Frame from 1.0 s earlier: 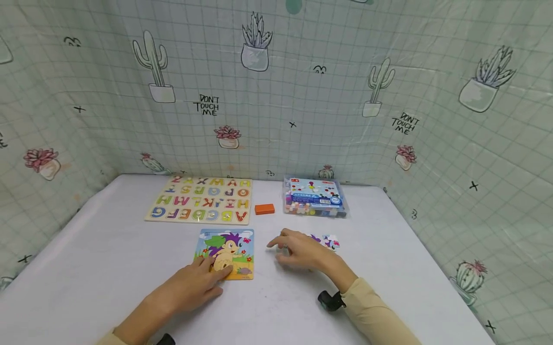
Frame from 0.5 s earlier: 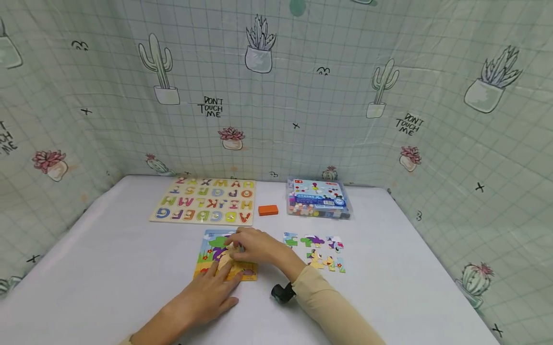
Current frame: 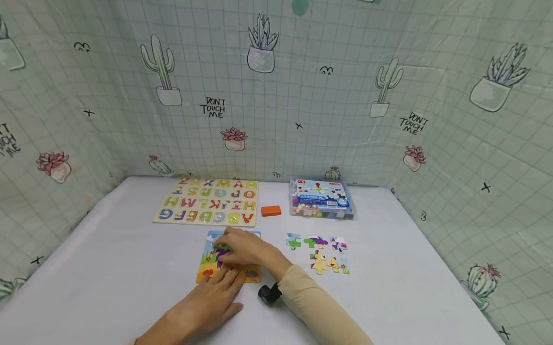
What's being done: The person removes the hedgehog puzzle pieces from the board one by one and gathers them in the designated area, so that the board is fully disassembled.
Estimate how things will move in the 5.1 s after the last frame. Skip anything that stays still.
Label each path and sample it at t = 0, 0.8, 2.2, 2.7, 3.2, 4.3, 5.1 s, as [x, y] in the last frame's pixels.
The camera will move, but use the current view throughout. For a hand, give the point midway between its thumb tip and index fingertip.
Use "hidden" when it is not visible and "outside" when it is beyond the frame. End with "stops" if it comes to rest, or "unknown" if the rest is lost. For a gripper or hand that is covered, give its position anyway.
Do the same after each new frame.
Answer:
puzzle piece with purple spikes and red flower: [213, 256] [215, 254] [249, 251] [283, 261] [295, 260] [296, 259] hidden
right hand: [221, 252] [216, 253] [248, 252] [283, 261] [297, 260] [288, 261] [248, 265]

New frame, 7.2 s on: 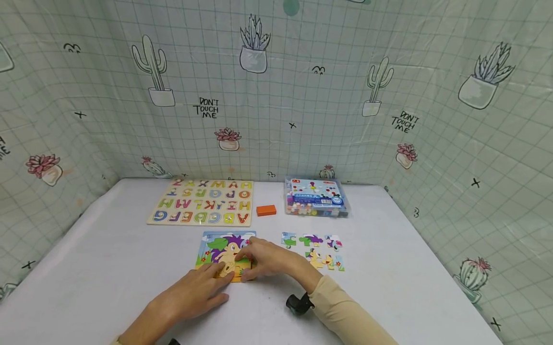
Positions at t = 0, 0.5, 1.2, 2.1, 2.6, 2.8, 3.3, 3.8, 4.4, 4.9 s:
corner puzzle piece with grass and grey rock: [244, 268] [244, 269] [307, 267] [342, 283] stops
left hand: [235, 285] [234, 285] [235, 285] [232, 284] [227, 284] [227, 283] [218, 283] [211, 285] stops
right hand: [241, 268] [242, 266] [305, 266] [339, 283] [338, 283] [334, 280] [295, 273] [249, 266] [226, 268] [224, 269]

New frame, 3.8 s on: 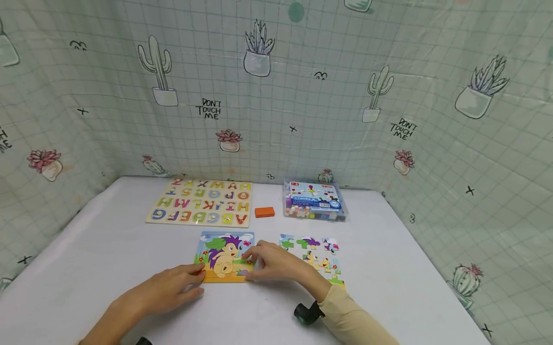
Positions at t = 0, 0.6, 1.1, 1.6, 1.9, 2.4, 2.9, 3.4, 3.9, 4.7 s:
puzzle piece with hedgehog's beige belly and feet: [224, 272] [224, 272] [223, 271] [224, 271] [224, 270] [224, 269] [245, 273] [288, 282] [310, 284] [314, 282]
right hand: [247, 267] [224, 268] [221, 269] [222, 269] [222, 269] [223, 269] [243, 273] [285, 282] [308, 284] [311, 281]

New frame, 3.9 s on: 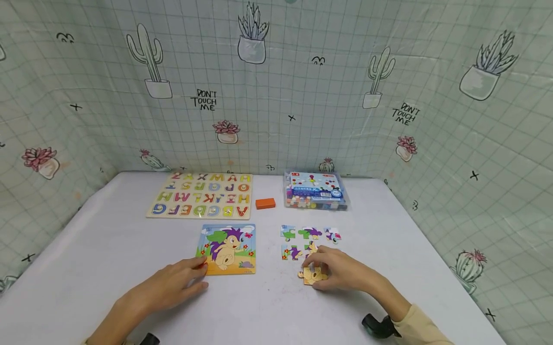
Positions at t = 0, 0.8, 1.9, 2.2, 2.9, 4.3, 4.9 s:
left hand: [212, 279] [212, 279] [201, 282] [201, 285] stops
right hand: [309, 275] [313, 272] [238, 260] [215, 258] [205, 261] [206, 263] [210, 267]

